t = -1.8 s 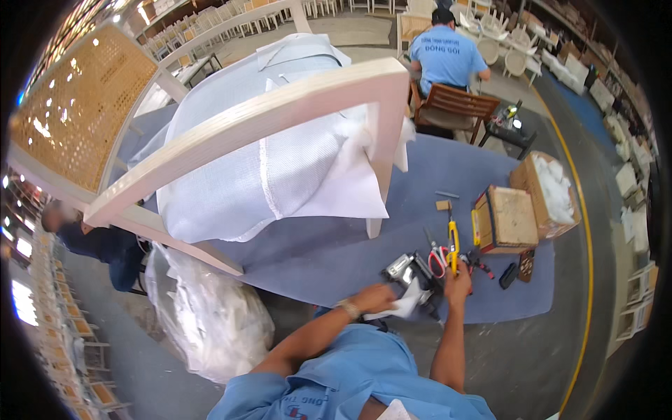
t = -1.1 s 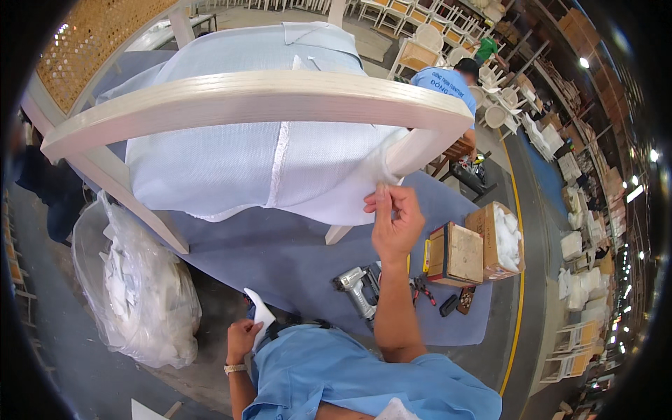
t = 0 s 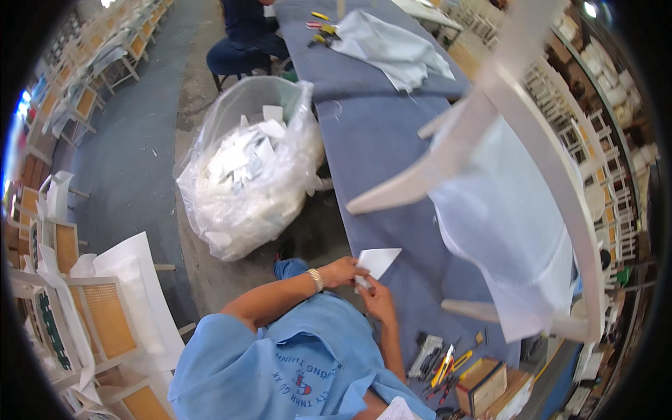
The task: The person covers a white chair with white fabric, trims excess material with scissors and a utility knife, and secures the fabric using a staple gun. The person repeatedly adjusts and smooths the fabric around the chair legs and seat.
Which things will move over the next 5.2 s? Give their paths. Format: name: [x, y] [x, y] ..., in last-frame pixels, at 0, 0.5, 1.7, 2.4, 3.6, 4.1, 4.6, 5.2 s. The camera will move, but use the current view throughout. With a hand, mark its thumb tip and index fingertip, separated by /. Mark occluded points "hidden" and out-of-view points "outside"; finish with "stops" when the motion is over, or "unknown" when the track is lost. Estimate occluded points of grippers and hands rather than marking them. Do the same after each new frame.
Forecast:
white wooden armchair with cane back: [514, 189] [514, 189] [525, 160] [497, 119] [497, 145] stops
white seat cover fabric: [504, 215] [504, 215] [525, 193] [502, 157] [489, 166] [469, 172] [498, 171] [472, 171]
white foam scrap: [376, 262] [243, 143] hidden hidden hidden hidden hidden hidden
left hand: [369, 272]/[369, 273] [246, 155]/[239, 154] [574, 203]/[585, 171] [505, 192]/[515, 167] [502, 299]/[516, 304] [494, 313]/[491, 315] [474, 300]/[473, 291] [425, 322]/[420, 323]
right hand: [359, 289]/[361, 277] [357, 264]/[362, 260] [573, 318]/[572, 308] [597, 284]/[588, 253] [526, 314]/[513, 307] [496, 309]/[482, 306] [482, 314]/[488, 297] [467, 324]/[466, 321]

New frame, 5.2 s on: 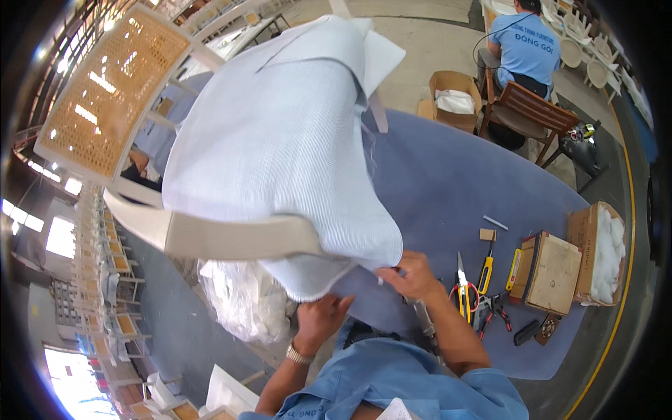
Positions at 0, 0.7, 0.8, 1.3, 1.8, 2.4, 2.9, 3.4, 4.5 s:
white wooden armchair with cane back: [236, 136] [227, 118] [224, 138] [236, 118] [260, 139] [244, 141] stops
white seat cover fabric: [278, 147] [274, 131] [270, 146] [258, 155] [251, 141] [244, 142] stops
yellow utility knife: [464, 298] [464, 298] [464, 298] [464, 298] [464, 298] [464, 298] [466, 286] [342, 294] [269, 285]
left hand: [340, 299]/[336, 303] [296, 236]/[183, 249] [278, 240]/[179, 256] [144, 222]/[131, 226] [149, 125]/[145, 129] [126, 263]/[123, 237] [262, 259]/[264, 246] [259, 275]/[256, 277] [255, 276]/[254, 277]
right hand: [377, 270]/[378, 266] outside outside [401, 19]/[420, 4] [193, 240]/[207, 217] [356, 282]/[360, 270] [460, 303]/[474, 293] [337, 296]/[340, 282] [276, 293]/[284, 283]

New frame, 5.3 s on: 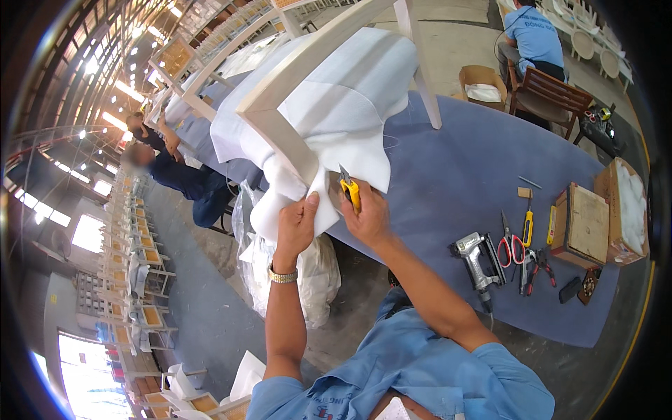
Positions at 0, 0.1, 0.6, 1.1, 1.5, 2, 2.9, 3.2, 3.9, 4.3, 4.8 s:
yellow utility knife: [350, 191] [344, 193] [343, 187] [343, 187] [353, 189] [486, 221] [519, 236] stops
white foam scrap: [324, 205] [325, 205] [325, 206] [325, 204] [335, 203] [370, 285] [316, 271] [278, 310] [279, 270] [243, 244] hidden
small white foam scrap: hidden hidden hidden hidden hidden hidden [338, 192] [420, 311] [284, 282] hidden hidden
left hand: [314, 196]/[314, 214] [317, 194]/[316, 213] [316, 197]/[317, 210] [317, 198]/[320, 207] [329, 199]/[332, 200] [371, 287]/[365, 288] [315, 265]/[315, 275] [282, 309]/[283, 318] [281, 272]/[288, 270] [245, 241]/[247, 245] [302, 263]/[302, 261]
right hand: [343, 198]/[349, 177] [342, 200]/[345, 179] [343, 197]/[345, 177] [344, 197]/[345, 180] [356, 197]/[356, 182] [483, 228]/[490, 219] [349, 198]/[336, 189] [422, 317]/[424, 317] [273, 282]/[275, 277] [350, 288]/[353, 284] [398, 272]/[413, 261]

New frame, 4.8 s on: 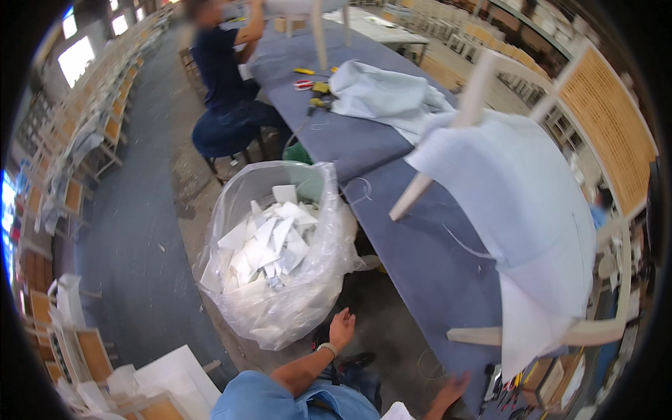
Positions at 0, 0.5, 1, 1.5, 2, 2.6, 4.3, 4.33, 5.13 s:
white wooden armchair with cane back: [541, 199] [559, 219] [581, 242] [587, 264] stops
white seat cover fabric: [520, 199] [542, 218] [581, 259] [601, 309] [584, 293] [570, 269] stops
yellow utility knife: [518, 376] [518, 376] [518, 376] [518, 376] [518, 376] [513, 363] [538, 370] [538, 370] [554, 363]
left hand: [354, 316]/[348, 309] [594, 148]/[594, 116] [572, 295]/[588, 276] [550, 371]/[555, 377] [581, 335]/[583, 336] [599, 334]/[603, 329] [557, 363]/[558, 358] stops
right hand: [454, 375]/[468, 371] [509, 325]/[512, 310] [526, 329]/[538, 323] [539, 374]/[556, 388] [524, 370]/[527, 362] [511, 368]/[514, 366] [529, 368]/[537, 371] [529, 368]/[536, 371] [548, 358]/[553, 362]

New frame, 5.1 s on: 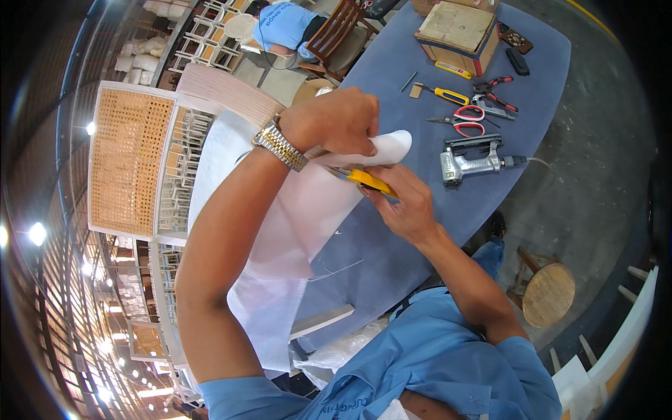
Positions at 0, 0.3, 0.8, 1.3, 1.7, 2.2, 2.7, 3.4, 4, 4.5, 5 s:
white wooden armchair with cane back: [220, 199] [220, 199] [220, 199] [220, 199] [220, 199] [236, 257] [231, 261] [252, 221] [251, 214] stops
white seat cover fabric: [242, 226] [242, 226] [242, 226] [242, 226] [242, 226] [257, 259] [262, 265] [266, 238] [233, 247] [225, 209] [246, 232]
yellow utility knife: [368, 181] [354, 177] [384, 183] [522, 158] [466, 107] stops
white foam scrap: [382, 148] [382, 147] [381, 149] [505, 239] [461, 229] [438, 317] [345, 383] hidden hidden hidden hidden
left hand: [369, 146]/[367, 135] [370, 147]/[364, 137] [369, 144]/[366, 135] [493, 243]/[487, 239] [462, 237]/[458, 239] [437, 325]/[436, 323] [351, 369]/[353, 377] [429, 328]/[431, 327] [250, 227]/[233, 242] [410, 213]/[396, 206] [341, 234]/[344, 206]
right hand: [367, 190]/[372, 173] [355, 188]/[357, 167] [387, 197]/[388, 176] [518, 152]/[520, 146] [459, 101]/[453, 93] [227, 24]/[222, 47] [240, 131]/[248, 132] [262, 24]/[248, 57] [244, 158]/[235, 145] [394, 109]/[374, 123] [322, 88]/[336, 124]

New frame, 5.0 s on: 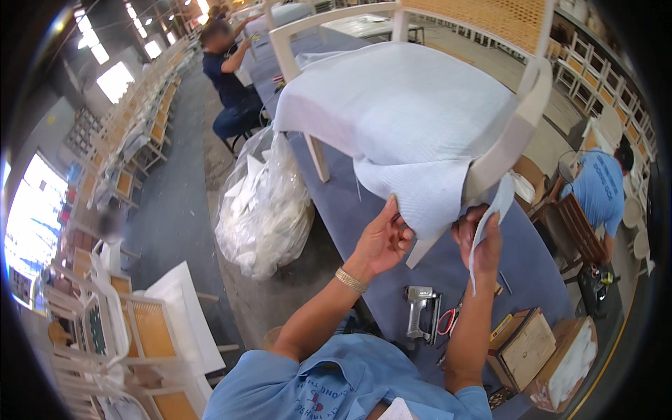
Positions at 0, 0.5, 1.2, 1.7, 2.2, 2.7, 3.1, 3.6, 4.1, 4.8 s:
white seat cover fabric: [399, 121] [398, 139] [403, 123] [406, 126] [414, 134] [414, 131] [416, 126] [449, 134] [442, 141] [455, 157]
left hand: [387, 201]/[409, 206] [406, 226]/[403, 226] [394, 285]/[391, 279] [364, 284]/[367, 277] [463, 144]/[475, 141] [482, 214]/[496, 207] [479, 212]/[479, 195] [500, 138]/[499, 122] [432, 211]/[401, 156] [396, 218]/[408, 203]
right hand: [502, 217]/[471, 219] [460, 233]/[463, 218] [467, 283]/[464, 281] [411, 253]/[430, 238] [420, 243]/[425, 240] [399, 237]/[410, 236] [400, 261]/[408, 250] [399, 263]/[406, 251] [425, 248]/[434, 228] [445, 304]/[452, 301]

